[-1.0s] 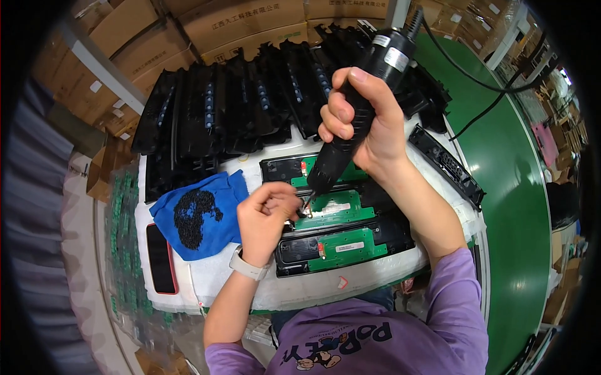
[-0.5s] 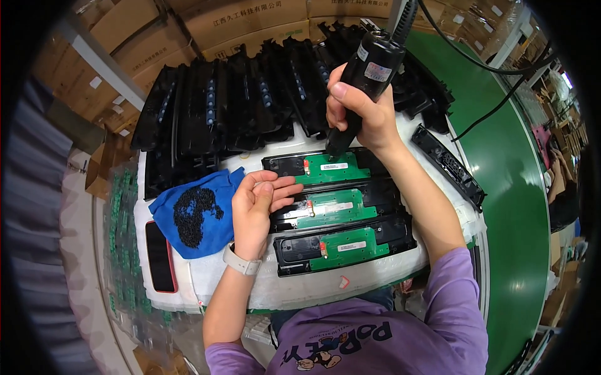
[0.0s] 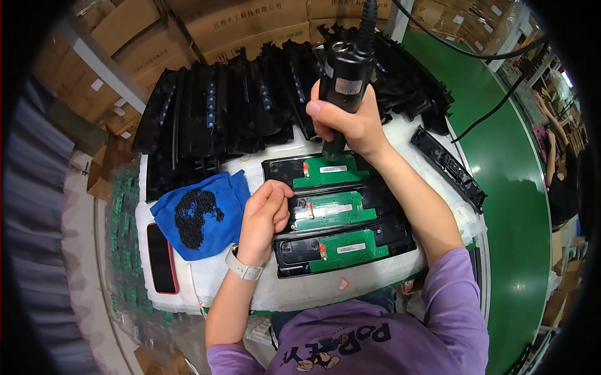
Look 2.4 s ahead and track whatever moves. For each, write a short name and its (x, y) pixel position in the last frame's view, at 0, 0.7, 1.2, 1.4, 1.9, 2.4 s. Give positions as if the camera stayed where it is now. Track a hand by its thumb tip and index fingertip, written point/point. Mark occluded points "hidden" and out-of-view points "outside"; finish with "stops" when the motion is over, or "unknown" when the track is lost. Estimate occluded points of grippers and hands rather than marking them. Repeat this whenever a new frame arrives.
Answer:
black electric screwdriver: (343, 94) (382, 117) (378, 119) (375, 120) (361, 118) (351, 115)
left hand: (281, 187)/(289, 195) (282, 191)/(287, 187) (288, 196)/(288, 190) (295, 201)/(295, 195) (300, 207)/(299, 200) (258, 179)/(267, 173)
right hand: (311, 108)/(322, 113) (414, 97)/(366, 93) (396, 88)/(365, 85) (392, 85)/(361, 86) (367, 70)/(345, 80) (345, 85)/(331, 91)

